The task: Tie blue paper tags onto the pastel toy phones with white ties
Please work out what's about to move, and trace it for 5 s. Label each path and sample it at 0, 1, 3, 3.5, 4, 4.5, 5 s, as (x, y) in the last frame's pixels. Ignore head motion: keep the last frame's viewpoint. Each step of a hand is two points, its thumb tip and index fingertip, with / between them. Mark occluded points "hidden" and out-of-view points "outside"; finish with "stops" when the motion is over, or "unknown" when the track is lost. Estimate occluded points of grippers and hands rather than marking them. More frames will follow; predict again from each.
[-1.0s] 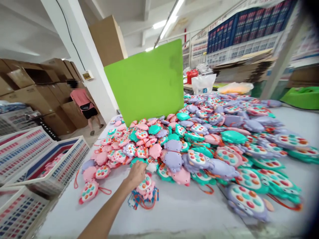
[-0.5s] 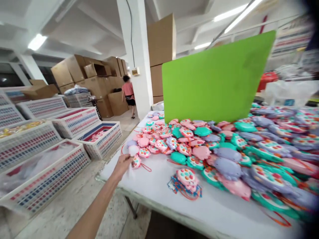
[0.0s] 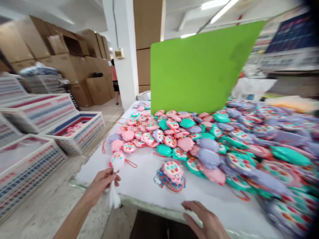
bundle of white ties: (113, 189) (143, 169) hidden (138, 162) stops
pink toy phone: (185, 144) (185, 144) (185, 144) (185, 144) (188, 139) (189, 144) (177, 151)
left hand: (118, 174)/(120, 174) (140, 169)/(143, 164) unknown
right hand: (192, 209)/(186, 200) (188, 177)/(190, 184) unknown

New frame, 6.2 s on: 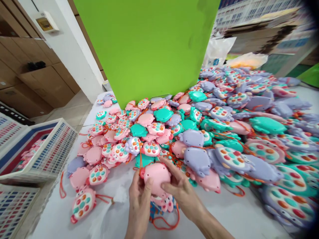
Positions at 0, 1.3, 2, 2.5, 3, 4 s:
bundle of white ties: (111, 202) (111, 202) (106, 231) (114, 214) outside (193, 237)
pink toy phone: (162, 200) (150, 200) outside (52, 227) stops
pink toy phone: (157, 178) (172, 148) stops
left hand: (153, 174)/(148, 165) (167, 221)/(155, 179) outside (45, 231)/(28, 228) (152, 211)/(153, 196) (178, 232)/(183, 233)
right hand: (161, 183)/(159, 159) (152, 193)/(158, 201) (117, 208)/(111, 211) (130, 211)/(122, 212) outside (204, 232)/(197, 232)

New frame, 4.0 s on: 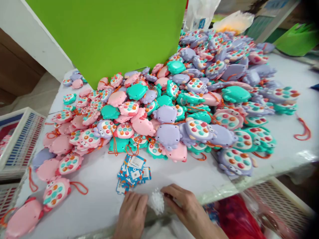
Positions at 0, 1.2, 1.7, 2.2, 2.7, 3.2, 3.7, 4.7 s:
bundle of white ties: (157, 202) (134, 212) stops
left hand: (143, 202)/(149, 201) (145, 199)/(151, 207) (147, 215)/(153, 220) (140, 218)/(150, 209) (135, 213)/(143, 220) (145, 206)/(144, 210) (131, 170)/(142, 158) (131, 184)/(133, 182)
right hand: (166, 197)/(160, 198) (159, 220)/(159, 235) (153, 230)/outside (161, 215)/(160, 213) (152, 219)/(144, 206) (144, 216)/(141, 207) (156, 181)/(159, 189) (135, 182)/(140, 191)

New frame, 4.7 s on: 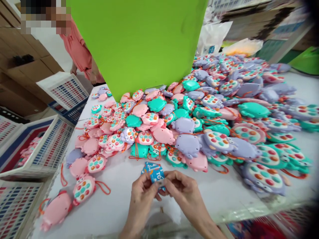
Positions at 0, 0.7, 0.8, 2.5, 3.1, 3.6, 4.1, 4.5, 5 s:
pink toy phone: (97, 163) (97, 163) (97, 163) (97, 163) (99, 166) (108, 182) (114, 203) (115, 203) (116, 197)
blue paper tag: (157, 175) (153, 186) (154, 187) hidden hidden (152, 207) (148, 214) (142, 219) (131, 207)
left hand: (161, 180)/(161, 180) (154, 185)/(150, 174) (155, 187)/(152, 180) (149, 201)/(152, 208) (96, 176)/(97, 163) (97, 183)/(100, 172) (108, 206)/(109, 196) (111, 184)/(109, 191) (111, 182)/(112, 185)
right hand: (164, 179)/(169, 188) (168, 190)/(171, 200) (165, 189)/(168, 198) unknown

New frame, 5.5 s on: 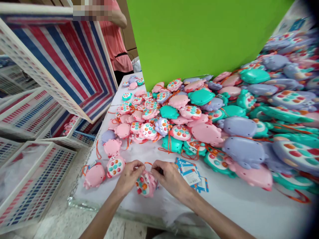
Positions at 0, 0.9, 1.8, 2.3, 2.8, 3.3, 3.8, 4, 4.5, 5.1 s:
pink toy phone: (145, 184) (144, 190) (145, 191) (146, 188) (156, 190) (164, 191) (158, 179) (156, 179) (156, 180) (153, 178)
blue paper tag: hidden hidden hidden hidden hidden (180, 187) (165, 164) (164, 159) (162, 159) (156, 152)
left hand: (144, 166)/(146, 171) (142, 171)/(143, 169) (140, 174)/(139, 180) (144, 171)/(146, 176) (153, 172)/(155, 177) (157, 164)/(158, 173) (150, 157)/(152, 164) stops
right hand: (155, 169)/(152, 175) (153, 171)/(151, 175) (151, 175)/(148, 179) (151, 174)/(148, 178) (156, 172)/(153, 177) (168, 161)/(164, 157) (170, 160)/(173, 169) (171, 156)/(172, 164) (168, 156)/(164, 158) (164, 152)/(162, 154)

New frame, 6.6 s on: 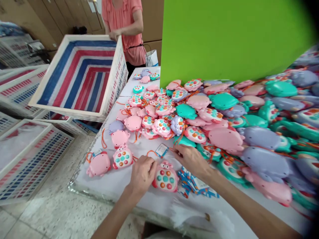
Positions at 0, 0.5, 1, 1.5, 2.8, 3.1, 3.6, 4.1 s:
pink toy phone: (165, 178) (166, 177) (165, 177) (166, 177) (172, 180) (171, 183) (171, 184) (171, 195)
blue paper tag: (161, 151) (167, 151) (164, 149) (166, 149) (170, 155) hidden hidden hidden
left hand: (155, 162)/(156, 170) (153, 163)/(155, 166) (154, 164)/(156, 168) (155, 163)/(158, 166) (169, 161)/(169, 164) (170, 160)/(173, 162) (169, 164)/(168, 165) (170, 171)/(168, 172)
right hand: (175, 151)/(175, 154) (177, 152)/(176, 151) (176, 152)/(174, 155) (179, 153)/(173, 153) (175, 155)/(173, 154) (174, 157)/(171, 155) (170, 163)/(167, 158) (166, 172)/(166, 169)

